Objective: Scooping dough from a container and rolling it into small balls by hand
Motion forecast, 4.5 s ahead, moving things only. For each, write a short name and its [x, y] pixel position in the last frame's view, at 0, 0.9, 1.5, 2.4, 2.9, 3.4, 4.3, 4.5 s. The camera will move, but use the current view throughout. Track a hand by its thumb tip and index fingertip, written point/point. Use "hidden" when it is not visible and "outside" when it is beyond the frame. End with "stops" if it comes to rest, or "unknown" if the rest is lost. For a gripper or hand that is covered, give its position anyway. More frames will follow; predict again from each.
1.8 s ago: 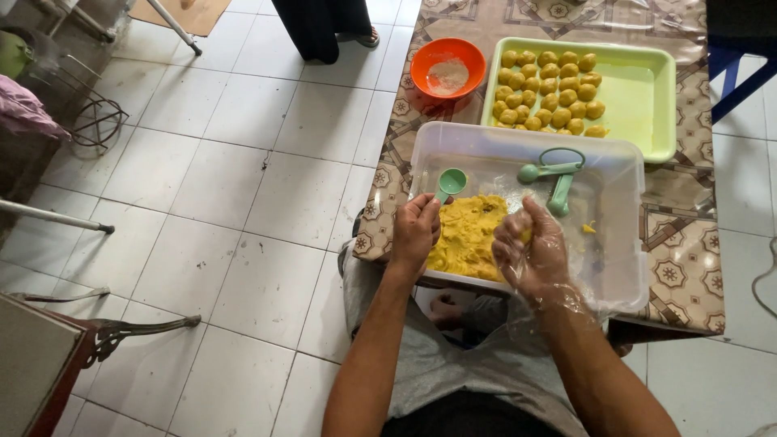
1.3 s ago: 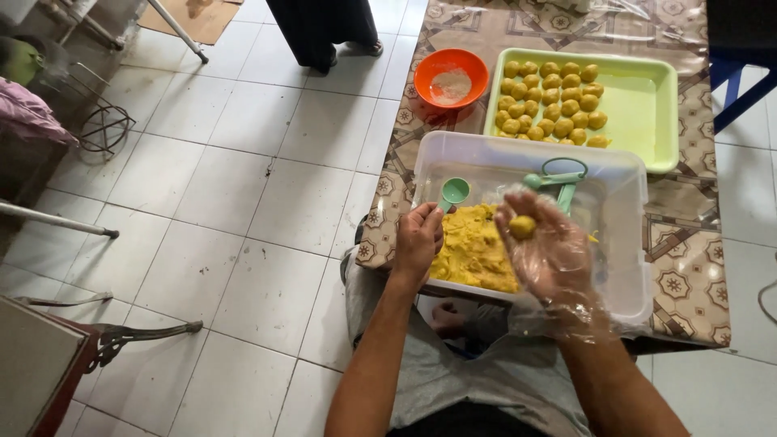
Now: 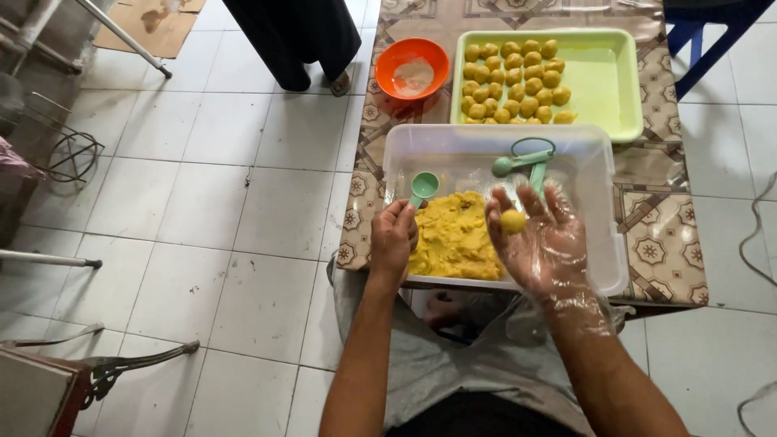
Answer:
yellow dough ball: [512, 221] [507, 220] [488, 211] [515, 209] [503, 190] [512, 224] [512, 220] [510, 212]
right hand: [550, 192]/[525, 187] [531, 193]/[512, 185] [519, 192]/[486, 190] [537, 187]/[519, 191] [548, 179]/[505, 171] [522, 195]/[508, 195] [523, 195]/[513, 200] [524, 190]/[507, 182]

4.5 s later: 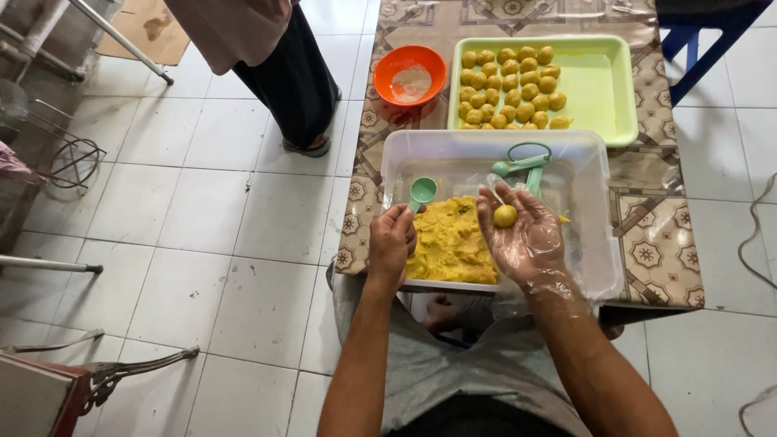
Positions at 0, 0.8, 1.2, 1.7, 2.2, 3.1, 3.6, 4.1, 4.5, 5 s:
yellow dough ball: [505, 216] [509, 219] [500, 245] [508, 253] [485, 202] [509, 201] [516, 222] [518, 230] [526, 224] [512, 192]
right hand: [519, 195]/[502, 186] [533, 194]/[504, 190] [514, 206]/[490, 200] [509, 217]/[506, 246] [528, 194]/[482, 183] [533, 195]/[513, 182] [535, 200]/[514, 194] [519, 198]/[519, 218] [531, 194]/[529, 215] [552, 182]/[509, 168]

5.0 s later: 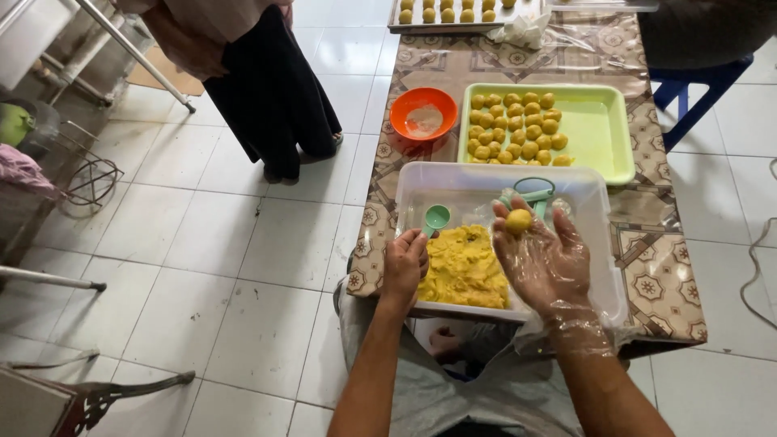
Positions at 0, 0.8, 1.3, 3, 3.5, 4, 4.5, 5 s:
yellow dough ball: [518, 221] [515, 289] [517, 264] hidden hidden hidden hidden hidden
right hand: [556, 212]/[516, 198] [527, 244]/[513, 254] [522, 229]/[518, 249] unknown

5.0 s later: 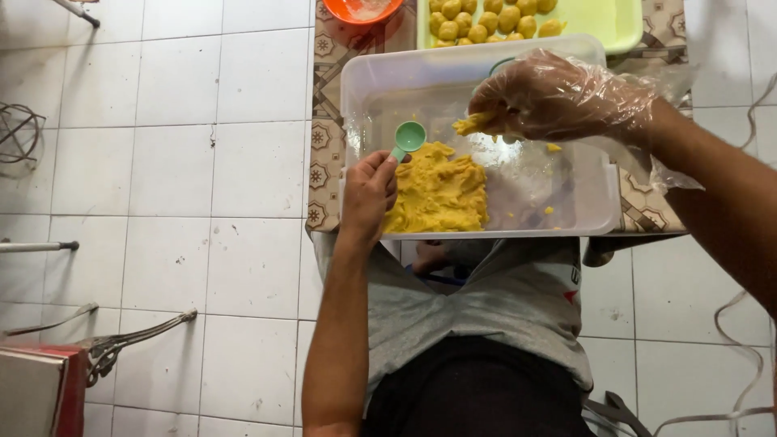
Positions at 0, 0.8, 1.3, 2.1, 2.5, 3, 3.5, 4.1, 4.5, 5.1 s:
green measuring spoon: [407, 141] [395, 159] [401, 147] [390, 158] [397, 153] [402, 152] [413, 159] [400, 160] stops
small lump of yellow dough: [476, 123] [401, 153] [407, 139] [397, 144] [399, 139] [407, 139] [420, 150] hidden hidden [405, 151]
right hand: [484, 136]/[477, 126] [420, 148]/[394, 144] [425, 170]/[408, 95] [423, 198]/[404, 156] [419, 192]/[402, 137] [434, 159]/[425, 110] [422, 145]/[411, 129] [434, 188]/[401, 145] [423, 183]/[390, 165] [427, 174]/[405, 139]

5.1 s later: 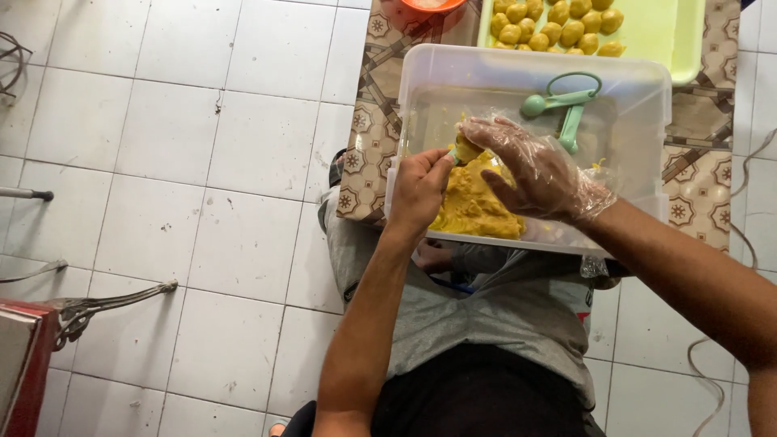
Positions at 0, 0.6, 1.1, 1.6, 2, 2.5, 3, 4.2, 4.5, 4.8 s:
green measuring spoon: [458, 153] [466, 157] [465, 159] [483, 145] [491, 146] [490, 153] [482, 137] [492, 129] [494, 127] [489, 123]
small lump of yellow dough: [466, 147] [478, 151] [477, 154] [497, 139] [508, 125] [507, 140] [492, 117] [500, 111] [502, 109] [496, 112]
left hand: [453, 157]/[466, 156] [457, 162]/[467, 163] [458, 164]/[468, 167] [469, 152]/[478, 155] [505, 130]/[512, 138] [511, 113]/[517, 124] [487, 91]/[499, 111] [511, 99]/[514, 129] [495, 92]/[511, 119] [514, 103]/[517, 119]
right hand: [486, 174]/[473, 134] [486, 154]/[475, 129] [489, 151]/[488, 129] [508, 126]/[519, 100] [516, 109]/[530, 85] [508, 121]/[514, 97] [527, 135]/[534, 120] [512, 125]/[516, 121] [540, 130]/[545, 132] [546, 152]/[540, 139]

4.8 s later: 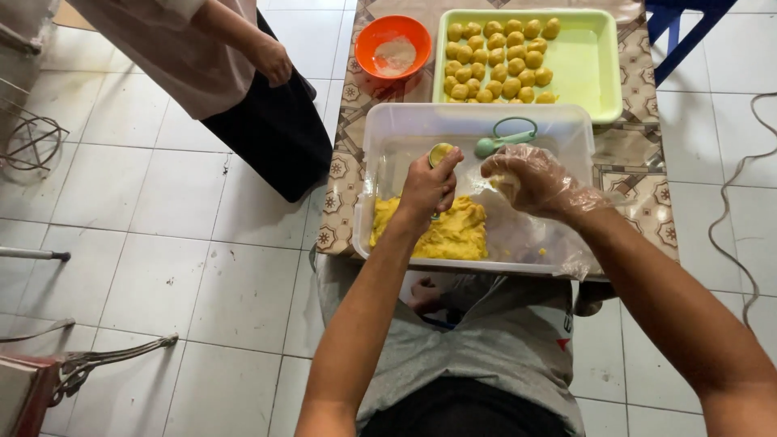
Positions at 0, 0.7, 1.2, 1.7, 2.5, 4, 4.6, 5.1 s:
green measuring spoon: [437, 164] [437, 199] [435, 211] [435, 211] [438, 181] [459, 185] [446, 177] [446, 190]
small lump of yellow dough: [442, 154] hidden hidden hidden hidden [471, 174] [457, 165] [460, 176]
left hand: [454, 146]/[461, 159] [428, 140]/[458, 176] [439, 139]/[451, 183] [442, 139]/[451, 183] [438, 135]/[464, 166] [466, 147]/[482, 172] [452, 147]/[465, 166] [458, 150]/[469, 169]
right hand: [493, 186]/[487, 175] [459, 187]/[438, 168] [471, 183]/[442, 174] [468, 180]/[441, 174] [464, 173]/[445, 154] [481, 148]/[483, 152] [482, 149]/[479, 139] [462, 172]/[462, 157]

